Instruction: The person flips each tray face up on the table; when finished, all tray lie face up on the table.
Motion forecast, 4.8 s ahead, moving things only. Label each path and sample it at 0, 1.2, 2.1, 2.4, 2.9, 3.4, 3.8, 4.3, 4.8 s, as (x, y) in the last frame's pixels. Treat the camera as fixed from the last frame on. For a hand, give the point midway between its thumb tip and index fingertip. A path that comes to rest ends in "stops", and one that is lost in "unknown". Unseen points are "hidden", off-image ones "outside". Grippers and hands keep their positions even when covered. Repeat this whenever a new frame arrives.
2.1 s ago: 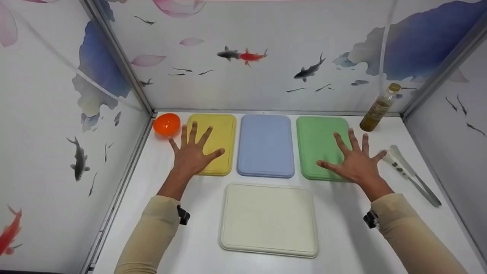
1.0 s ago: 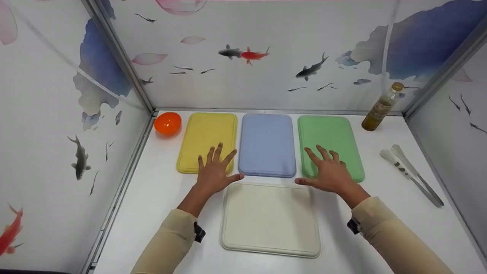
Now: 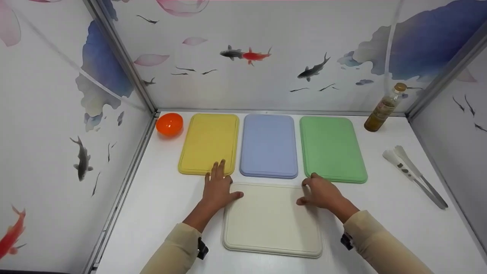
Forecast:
cream tray: (272, 219) (260, 234) (272, 222) (271, 218) (266, 207) (264, 197) (264, 191) (267, 187) (273, 186)
right hand: (303, 196) (294, 189) (308, 187) (309, 186) (303, 186) (296, 184) (289, 183) (282, 183) (279, 182)

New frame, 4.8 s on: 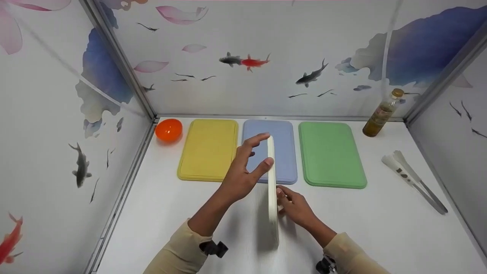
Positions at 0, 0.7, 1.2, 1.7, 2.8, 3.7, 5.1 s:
cream tray: (272, 193) (279, 192) (286, 194) (288, 193) (284, 187) (272, 200) (269, 219)
left hand: (274, 149) (283, 151) (290, 158) (288, 172) (272, 174) (257, 179) (256, 196)
right hand: (278, 188) (287, 156) (283, 141) (288, 144) (308, 142) (309, 170) (303, 194)

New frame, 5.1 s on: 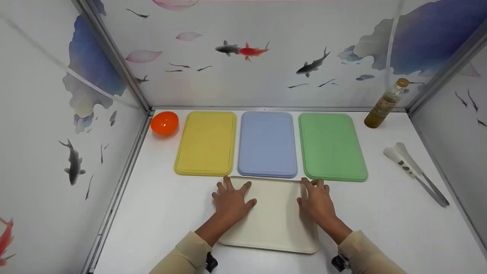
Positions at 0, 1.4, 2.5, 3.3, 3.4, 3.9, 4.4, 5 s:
yellow tray: (206, 142) (205, 143) (201, 135) (204, 126) (205, 126) (209, 124) (212, 121) (220, 121)
left hand: (255, 191) (194, 156) (190, 146) (197, 136) (197, 136) (205, 134) (211, 133) (213, 131)
right hand: (304, 188) (227, 165) (224, 164) (225, 158) (225, 157) (225, 152) (219, 128) (217, 120)

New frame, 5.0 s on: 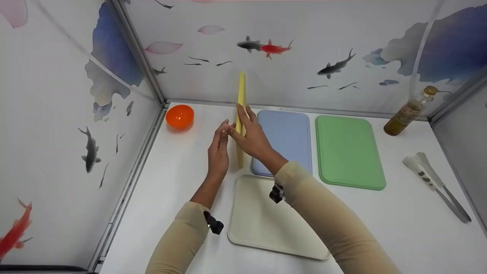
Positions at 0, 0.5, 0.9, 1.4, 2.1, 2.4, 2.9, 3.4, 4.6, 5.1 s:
yellow tray: (240, 119) (244, 119) (244, 114) (243, 113) (231, 123) (225, 129) (218, 135) stops
left hand: (231, 128) (246, 146) (246, 141) (241, 140) (226, 144) (218, 143) (208, 142) (205, 143) (260, 142) (270, 154)
right hand: (236, 117) (241, 117) (245, 113) (253, 111) (244, 137) (240, 143) (235, 147) (236, 146) (305, 151) (307, 156)

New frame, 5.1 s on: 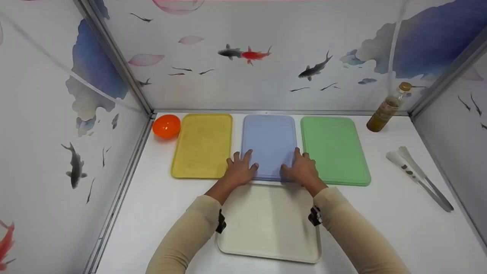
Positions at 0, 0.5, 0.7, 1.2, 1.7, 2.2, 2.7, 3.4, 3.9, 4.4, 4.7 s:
blue tray: (269, 147) (269, 146) (268, 144) (267, 136) (262, 128) (260, 123) (262, 123) (265, 121) (268, 121) (272, 122) (274, 121)
left hand: (257, 158) (254, 153) (253, 151) (253, 143) (252, 135) (259, 134) (264, 133) (263, 129) (260, 129) (276, 150) (277, 151)
right hand: (293, 157) (289, 157) (289, 156) (287, 152) (282, 149) (277, 146) (276, 145) (267, 114) (266, 118) (272, 118) (279, 115)

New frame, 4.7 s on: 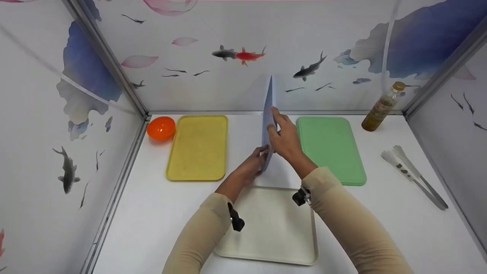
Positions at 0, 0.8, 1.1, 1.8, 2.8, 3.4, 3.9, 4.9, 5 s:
blue tray: (269, 122) (264, 119) (262, 120) (259, 123) (259, 144) (259, 148) stops
left hand: (272, 152) (261, 142) (260, 142) (252, 139) (244, 147) (246, 152) (251, 152) (317, 158) (317, 161)
right hand: (273, 116) (278, 112) (279, 113) (273, 133) (278, 156) (277, 161) (278, 160) (348, 161) (351, 164)

